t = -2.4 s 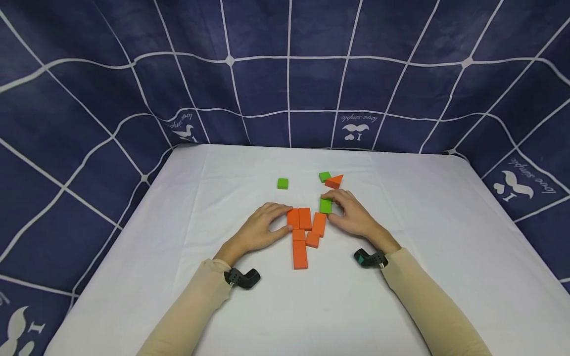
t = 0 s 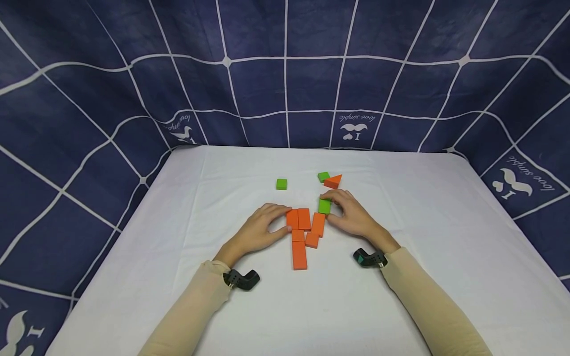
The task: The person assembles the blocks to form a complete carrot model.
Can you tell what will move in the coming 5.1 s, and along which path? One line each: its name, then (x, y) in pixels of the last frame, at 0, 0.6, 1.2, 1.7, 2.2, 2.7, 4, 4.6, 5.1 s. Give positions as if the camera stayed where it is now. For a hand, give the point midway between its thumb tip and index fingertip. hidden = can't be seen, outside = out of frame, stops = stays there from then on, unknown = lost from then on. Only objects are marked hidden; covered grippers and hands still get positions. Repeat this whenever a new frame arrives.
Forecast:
right hand: (322, 208) (324, 207) (324, 206) (324, 206) (326, 203) (314, 227) (311, 243) (311, 240) (295, 263)

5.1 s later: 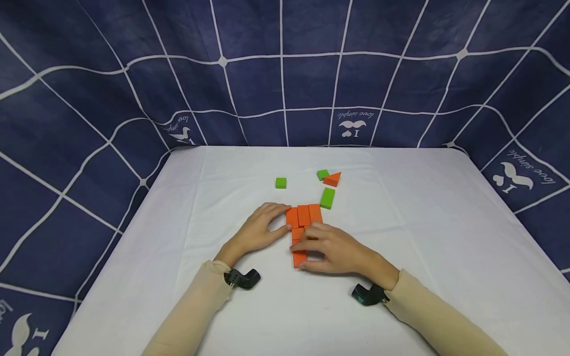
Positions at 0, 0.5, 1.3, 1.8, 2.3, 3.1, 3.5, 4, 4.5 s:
orange rectangular block: (299, 255) (302, 255) (304, 246) stops
orange triangular block: (333, 179) (333, 179) (333, 179) (333, 179) (334, 179) (321, 218) (313, 250) (307, 253) (307, 255)
right hand: (294, 261) (302, 267) (305, 255) (331, 189) (334, 178) (323, 222) (311, 256) (305, 260) (317, 225)

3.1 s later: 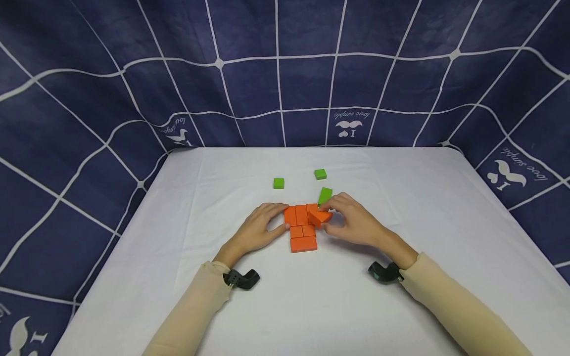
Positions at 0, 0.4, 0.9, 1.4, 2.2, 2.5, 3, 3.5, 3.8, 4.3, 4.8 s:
green rectangular block: (325, 197) (325, 197) (325, 197) (325, 197) (329, 194) (330, 191) (313, 192) (300, 200) stops
orange triangular block: (319, 218) (310, 249) (305, 252) stops
right hand: (320, 222) (309, 255) (303, 259) (315, 224) (324, 201) (331, 194) (318, 194) (304, 200) (305, 200) (311, 182) (317, 172)

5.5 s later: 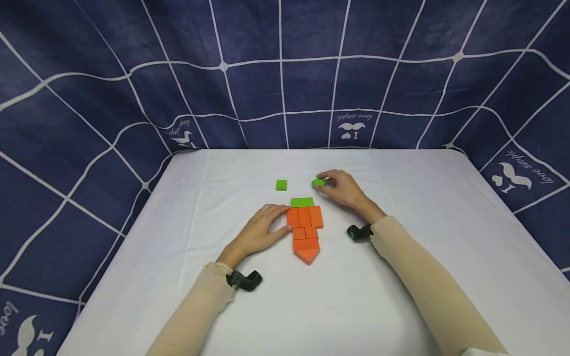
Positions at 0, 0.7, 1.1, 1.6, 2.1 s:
green square block: (319, 183) (314, 193) (313, 199) stops
right hand: (314, 182) (310, 193) (296, 180) (280, 184) (284, 187)

